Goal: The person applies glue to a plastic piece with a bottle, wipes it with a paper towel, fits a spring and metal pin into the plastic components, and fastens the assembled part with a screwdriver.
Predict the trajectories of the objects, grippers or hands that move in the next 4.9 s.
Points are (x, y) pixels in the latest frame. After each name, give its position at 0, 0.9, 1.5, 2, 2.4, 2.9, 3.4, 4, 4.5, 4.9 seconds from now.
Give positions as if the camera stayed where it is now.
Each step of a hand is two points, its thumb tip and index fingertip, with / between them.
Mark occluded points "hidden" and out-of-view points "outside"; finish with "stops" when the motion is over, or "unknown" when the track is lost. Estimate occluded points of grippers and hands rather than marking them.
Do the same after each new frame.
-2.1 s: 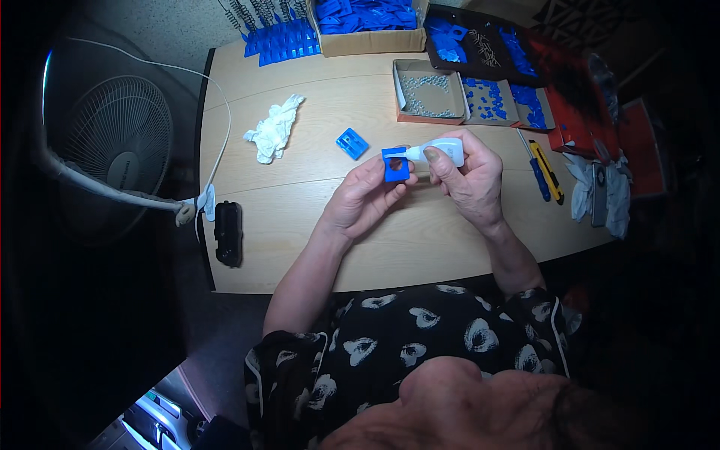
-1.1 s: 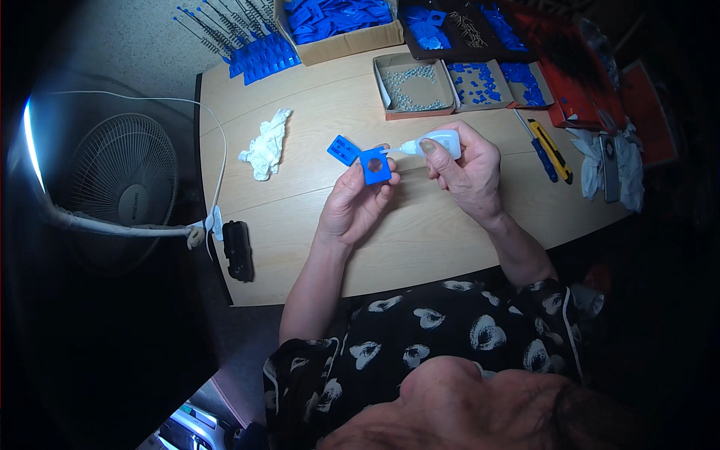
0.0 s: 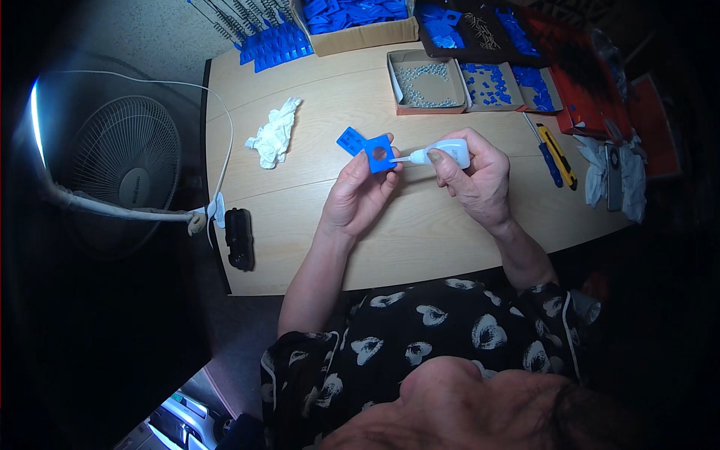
blue plastic plate with round hole: (380, 154) (382, 153) (388, 154) (380, 157) (385, 157) (388, 162) (387, 167) (244, 140) (247, 145) (250, 148)
small white glue bottle: (444, 154) (444, 151) (425, 166) (494, 139) (578, 143) (580, 120) (581, 122) stops
crumpled white paper towel: (273, 134) (273, 134) (273, 134) (273, 134) (273, 134) (273, 134) (273, 134) (286, 125) (284, 165) (289, 187)
left hand: (358, 155)/(386, 139) (359, 155)/(389, 137) (365, 156)/(391, 137) (360, 160)/(390, 138) (359, 161)/(389, 139) (366, 164)/(394, 143) (358, 170)/(391, 145) (227, 154)/(242, 120) (229, 161)/(238, 123) (233, 164)/(242, 125)
right hand: (434, 155)/(437, 151) (439, 150)/(438, 152) (423, 164)/(427, 157) (516, 130)/(498, 119) (578, 137)/(578, 123) (569, 109)/(587, 100) (542, 100)/(557, 86) (289, 138)/(296, 112) (295, 136)/(297, 145) (281, 152)/(293, 150)

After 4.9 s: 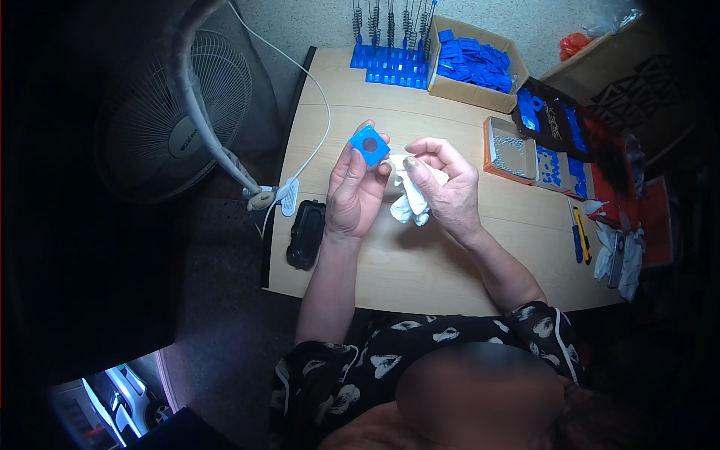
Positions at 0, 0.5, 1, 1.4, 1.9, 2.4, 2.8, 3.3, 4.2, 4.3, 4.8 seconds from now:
blue plastic plate with round hole: (370, 145) (377, 143) (380, 144) (378, 143) (382, 144) (390, 143) (392, 144) (385, 144) (403, 154) (409, 157) (446, 172)
crumpled white paper towel: (413, 189) (419, 183) (422, 181) (427, 178) (427, 176) (421, 181) (426, 173) (424, 169) (345, 163) stops
left hand: (352, 152)/(367, 123) (361, 151)/(373, 122) (363, 153)/(376, 122) (361, 150)/(375, 121) (366, 151)/(380, 122) (376, 151)/(381, 120) (379, 153)/(387, 121) (367, 147)/(380, 119) (384, 155)/(396, 125) (393, 158)/(403, 129) (436, 182)/(434, 144)
right hand: (408, 160)/(411, 163) (408, 160)/(414, 155) (411, 157)/(416, 155) (419, 156)/(425, 151) (418, 153)/(424, 151) (414, 155)/(419, 158) (424, 144)/(426, 148) (430, 143)/(427, 132) (429, 146)/(422, 154) (434, 153)/(428, 161) (458, 174)/(458, 181)

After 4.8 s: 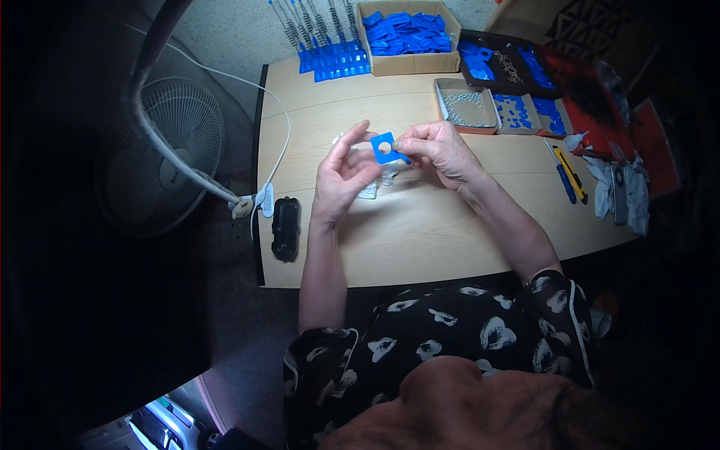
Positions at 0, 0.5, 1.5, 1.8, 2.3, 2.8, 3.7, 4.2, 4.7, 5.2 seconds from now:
blue plastic plate with round hole: (385, 147) (410, 164) (453, 154) (453, 153) (433, 136) (414, 124) (404, 132) (401, 136) stops
blue plastic plate with small slots: (404, 151) (404, 151) (404, 151) (410, 142) (402, 127) (391, 126) (385, 122) (387, 121) (393, 121) (399, 121)
left hand: (373, 158)/(368, 125) (410, 182)/(405, 150) (402, 170)/(382, 142) (409, 164)/(398, 141) (387, 143)/(394, 130) (387, 145)/(391, 124) (389, 147)/(390, 122) (390, 148)/(392, 123) stops
right hand: (397, 145)/(400, 153) (425, 160)/(415, 167) (465, 154)/(445, 153) (465, 152)/(445, 153) (441, 134)/(425, 134) (416, 137)/(414, 120) (409, 143)/(408, 121) (407, 147)/(405, 124) stops

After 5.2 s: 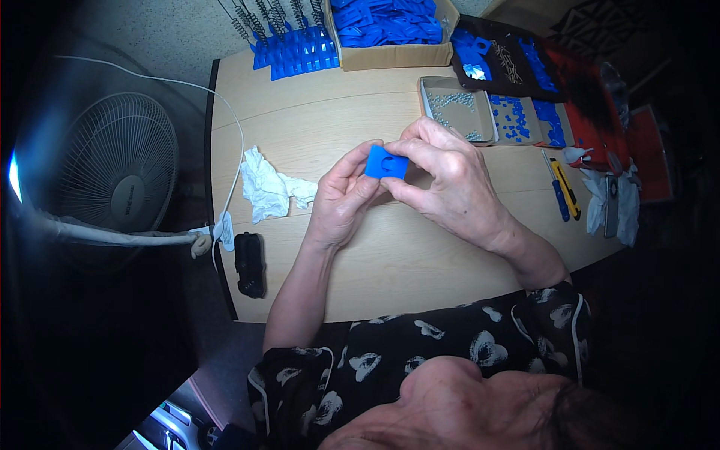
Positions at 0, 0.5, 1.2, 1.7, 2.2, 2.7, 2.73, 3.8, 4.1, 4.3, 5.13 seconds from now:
left hand: (374, 177)/(375, 141) (372, 176)/(374, 139) (374, 178)/(378, 142) (374, 177)/(378, 142) (374, 176)/(377, 141) (373, 172)/(377, 139) (372, 171)/(376, 140) (377, 174)/(390, 149) (378, 174)/(392, 150) stops
right hand: (396, 178)/(395, 152) (395, 174)/(394, 150) (397, 178)/(394, 149) (395, 177)/(393, 150) (395, 175)/(394, 151) (396, 171)/(398, 144) (397, 169)/(400, 141) (404, 169)/(407, 177) stops

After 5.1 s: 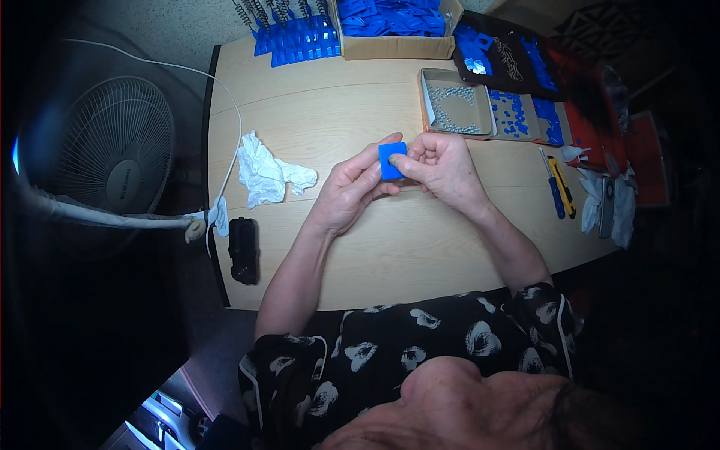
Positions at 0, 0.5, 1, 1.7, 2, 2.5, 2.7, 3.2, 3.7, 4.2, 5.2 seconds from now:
blue plastic plate with round hole: (393, 161) (392, 160) (394, 161) (390, 159) (393, 162) (389, 162) (387, 160) (388, 157) (374, 148) stops
blue plastic plate with small slots: (393, 161) (392, 160) (394, 161) (390, 159) (393, 162) (389, 162) (387, 160) (388, 157) (374, 148) stops
left hand: (382, 164)/(395, 141) (381, 162)/(393, 138) (380, 160)/(391, 139) (379, 159)/(379, 148) (383, 162)/(383, 151) (381, 161)/(380, 151) (380, 162)/(378, 151) (375, 157)/(377, 148) (362, 147)/(364, 139) stops
right hand: (396, 159)/(410, 168) (394, 160)/(408, 167) (396, 161)/(411, 169) (399, 159)/(405, 162) (397, 160)/(408, 162) (396, 161)/(406, 166) (394, 161)/(404, 165) (395, 153)/(402, 162) (391, 138)/(389, 146) (391, 141)/(389, 147) (388, 151)/(392, 149)

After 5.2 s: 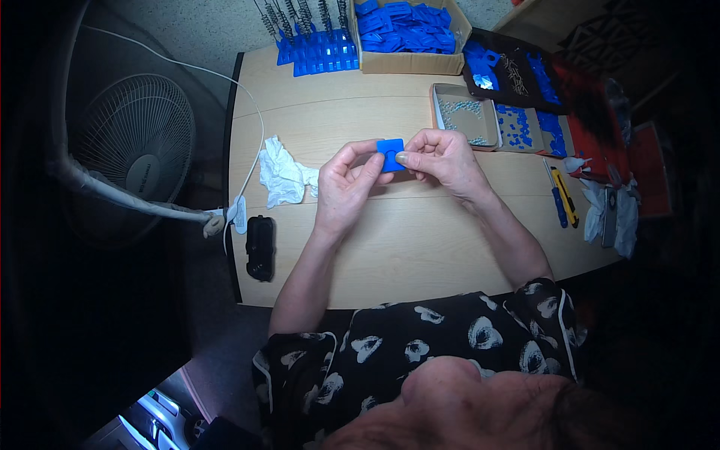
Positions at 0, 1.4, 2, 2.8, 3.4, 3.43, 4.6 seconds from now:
blue plastic plate with round hole: (390, 155) (378, 80) (379, 82) (384, 85) (384, 89) (385, 89) (423, 155)
blue plastic plate with small slots: (390, 155) (378, 80) (379, 82) (384, 85) (384, 89) (385, 89) (423, 155)
left hand: (377, 157)/(381, 145) (364, 81)/(362, 71) (364, 82)/(362, 72) (370, 85)/(366, 74) (373, 89)/(368, 79) (373, 89)/(369, 79) (411, 152)/(409, 141)
right hand: (401, 159)/(405, 158) (389, 78)/(396, 84) (394, 80)/(396, 85) (395, 84)/(399, 86) (395, 89)/(400, 91) (395, 89)/(400, 92) (436, 155)/(440, 151)

